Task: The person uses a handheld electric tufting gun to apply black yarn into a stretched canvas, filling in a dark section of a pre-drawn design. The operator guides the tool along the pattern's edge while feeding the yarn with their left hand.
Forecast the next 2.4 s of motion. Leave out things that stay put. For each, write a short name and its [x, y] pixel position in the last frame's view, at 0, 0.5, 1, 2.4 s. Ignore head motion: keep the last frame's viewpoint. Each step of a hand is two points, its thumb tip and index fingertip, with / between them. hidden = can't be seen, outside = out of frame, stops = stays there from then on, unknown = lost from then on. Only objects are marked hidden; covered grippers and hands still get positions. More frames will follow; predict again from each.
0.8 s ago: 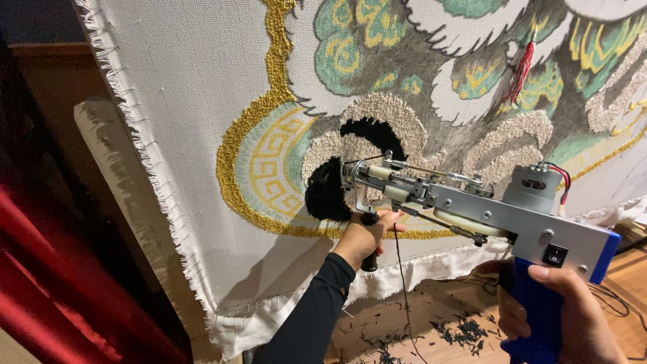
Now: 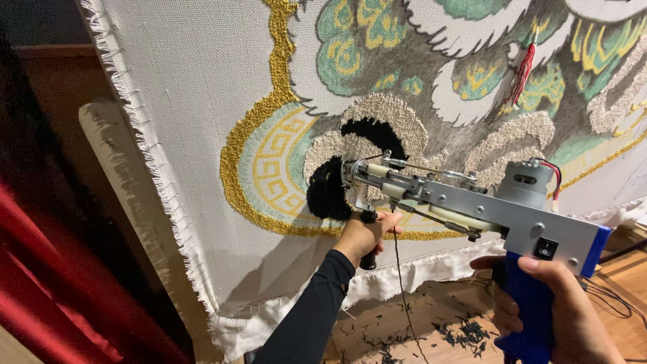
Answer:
silver and blue electric tufting gun: [490, 215] [451, 210] [461, 220] [463, 217]
black yarn strand: [402, 290] [391, 275] [392, 275] hidden
left hand: [397, 215]/[397, 225] [378, 205]/[380, 212] [373, 207]/[373, 206] [373, 199]/[375, 199]
right hand: [522, 261]/[482, 267] [458, 264]/[465, 264] [464, 262]/[443, 272] [468, 257]/[442, 275]

